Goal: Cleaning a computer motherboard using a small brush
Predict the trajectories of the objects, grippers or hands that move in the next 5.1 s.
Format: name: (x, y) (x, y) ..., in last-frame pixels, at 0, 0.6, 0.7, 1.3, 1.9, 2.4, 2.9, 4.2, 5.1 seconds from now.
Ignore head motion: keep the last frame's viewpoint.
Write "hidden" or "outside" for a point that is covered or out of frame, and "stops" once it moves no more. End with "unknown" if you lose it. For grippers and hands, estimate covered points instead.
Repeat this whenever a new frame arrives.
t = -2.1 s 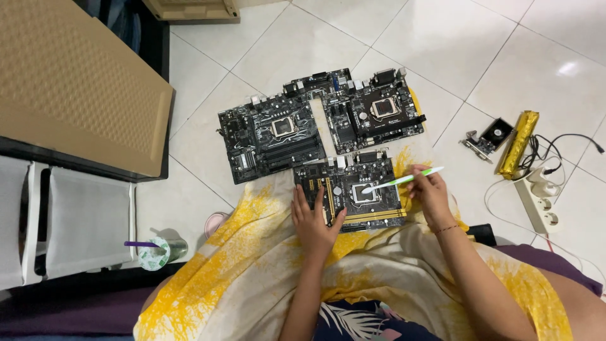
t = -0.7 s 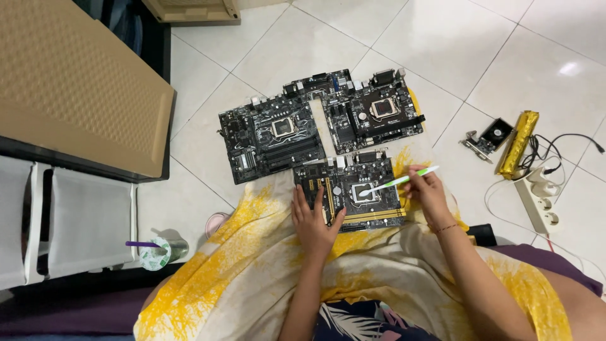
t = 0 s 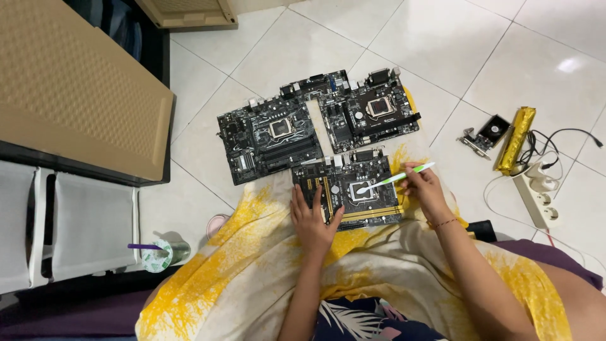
green and white toothbrush: (396, 177) (399, 177) (398, 177) (399, 177) (401, 177) (402, 177) (396, 179) (408, 177) (398, 178)

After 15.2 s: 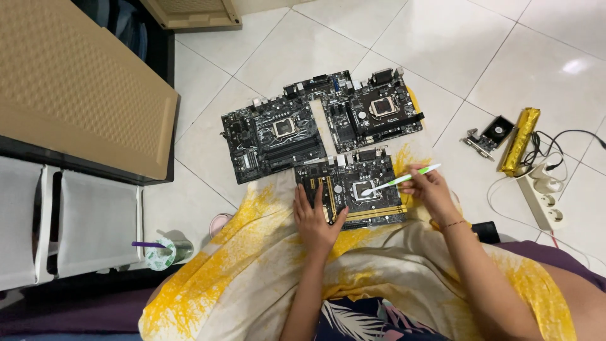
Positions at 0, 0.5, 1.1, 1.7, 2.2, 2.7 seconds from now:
green and white toothbrush: (401, 179) (388, 185) (391, 182) (400, 179) stops

